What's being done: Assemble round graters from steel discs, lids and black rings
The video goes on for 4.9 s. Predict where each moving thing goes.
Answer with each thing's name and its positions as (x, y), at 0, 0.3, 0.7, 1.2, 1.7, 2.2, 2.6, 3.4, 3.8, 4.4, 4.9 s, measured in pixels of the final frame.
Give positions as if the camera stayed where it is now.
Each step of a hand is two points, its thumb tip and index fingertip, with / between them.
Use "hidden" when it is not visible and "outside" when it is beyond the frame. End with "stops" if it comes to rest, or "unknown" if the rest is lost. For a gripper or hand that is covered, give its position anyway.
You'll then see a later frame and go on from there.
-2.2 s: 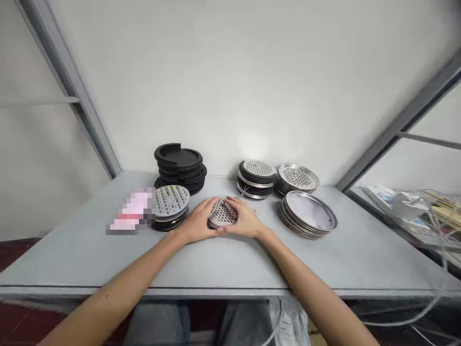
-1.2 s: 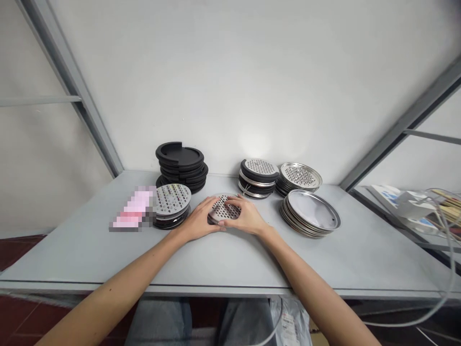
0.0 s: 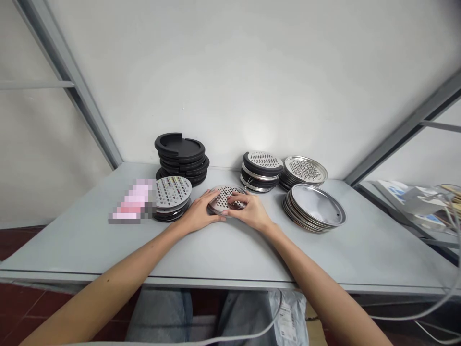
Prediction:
left hand: (225, 219)/(221, 191) (225, 217)/(220, 188) (226, 216)/(219, 189) (228, 216)/(221, 187) (228, 214)/(223, 191) (228, 217)/(225, 188) (229, 211)/(227, 189) (227, 212)/(223, 193) (224, 209)/(227, 192) (224, 207)/(215, 184) (225, 212)/(217, 184)
right hand: (224, 212)/(226, 203) (232, 216)/(229, 200) (227, 215)/(225, 200) (226, 211)/(224, 201) (227, 211)/(225, 200) (226, 210)/(227, 201) (228, 209)/(229, 201) (226, 209)/(227, 202) (239, 210)/(234, 193) (237, 206)/(231, 197) (236, 208)/(231, 198)

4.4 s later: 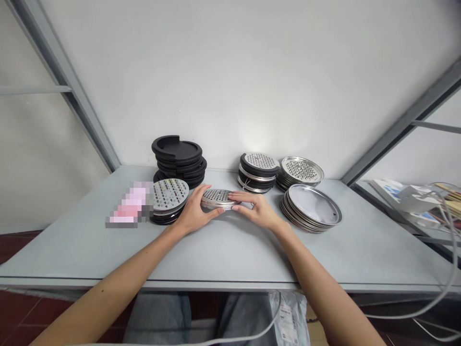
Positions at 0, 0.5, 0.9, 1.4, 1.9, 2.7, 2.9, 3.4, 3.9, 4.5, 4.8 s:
silver slotted steel lid: (220, 197) (220, 198) (220, 198) (220, 197) (220, 198) (221, 198) (221, 197) (226, 192) (249, 180) (234, 191) (230, 190)
gold-rimmed round metal tray: (220, 208) (219, 209) (220, 209) (221, 205) (221, 205) (221, 204) (221, 204) (226, 205) (229, 210) (230, 214) (230, 214)
thin perforated steel disc: hidden hidden hidden hidden hidden hidden hidden (226, 205) (229, 210) (230, 215) (230, 215)
left hand: (222, 209)/(213, 186) (223, 214)/(214, 186) (223, 214)/(216, 184) (220, 201)/(205, 179) (222, 206)/(205, 179) (222, 207)/(209, 180) (221, 207)/(207, 179) (224, 212)/(207, 179) (224, 229)/(217, 186) (222, 212)/(231, 212) (219, 208)/(226, 209)
right hand: (234, 208)/(228, 198) (233, 209)/(229, 200) (234, 209)/(230, 199) (233, 208)/(229, 197) (234, 206)/(227, 197) (234, 202)/(229, 196) (234, 202)/(229, 195) (239, 196)/(233, 190) (273, 176)/(264, 174) (259, 178)/(251, 185) (255, 183)/(254, 174)

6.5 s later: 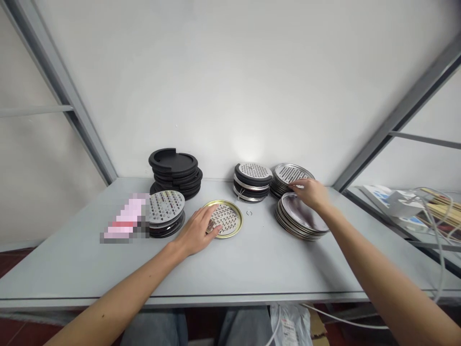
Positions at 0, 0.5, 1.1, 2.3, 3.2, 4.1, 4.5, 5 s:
gold-rimmed round metal tray: (223, 219) (223, 220) (223, 216) (225, 228) (231, 231) stops
thin perforated steel disc: (223, 219) (223, 220) (223, 217) (225, 228) (231, 231) stops
left hand: (220, 226)/(220, 206) (223, 241)/(221, 208) (221, 233)/(219, 205) (219, 246)/(217, 205) unknown
right hand: (293, 186)/(289, 185) (283, 186)/(277, 186) (247, 208)/(241, 204) (250, 212)/(253, 214) (242, 212)/(239, 213) stops

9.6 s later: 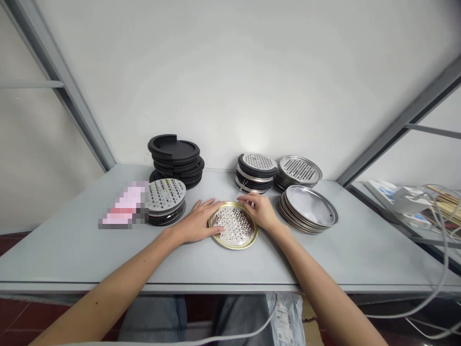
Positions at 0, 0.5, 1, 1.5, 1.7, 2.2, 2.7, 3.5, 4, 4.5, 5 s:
right hand: (242, 201)/(237, 201) (243, 204)/(240, 205) (243, 208)/(242, 209) (244, 208)/(242, 209) (245, 207)/(242, 208) (242, 208)/(238, 208) (243, 203)/(240, 204) (241, 204)/(243, 204) (244, 200)/(241, 201) (242, 206)/(241, 207) (243, 208)/(241, 210)

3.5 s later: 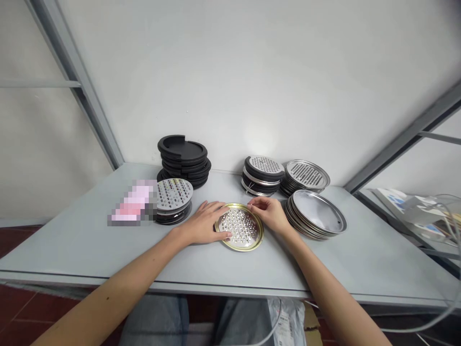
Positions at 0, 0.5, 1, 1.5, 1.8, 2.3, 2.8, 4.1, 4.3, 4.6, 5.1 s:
left hand: (231, 237)/(235, 210) (230, 236)/(233, 212) (230, 236)/(234, 213) (230, 236)/(233, 213) (230, 236)/(232, 213) (230, 235)/(232, 212) (230, 235)/(232, 212) (228, 224)/(228, 205) stops
right hand: (248, 206)/(249, 207) (251, 203)/(248, 203) (249, 208)/(247, 210) (249, 210)/(248, 213) (249, 210)/(248, 212) (250, 208)/(248, 211) (250, 208)/(248, 209) (259, 205)/(257, 204) (256, 203)/(252, 201) (249, 210)/(247, 211) (251, 212)/(246, 215)

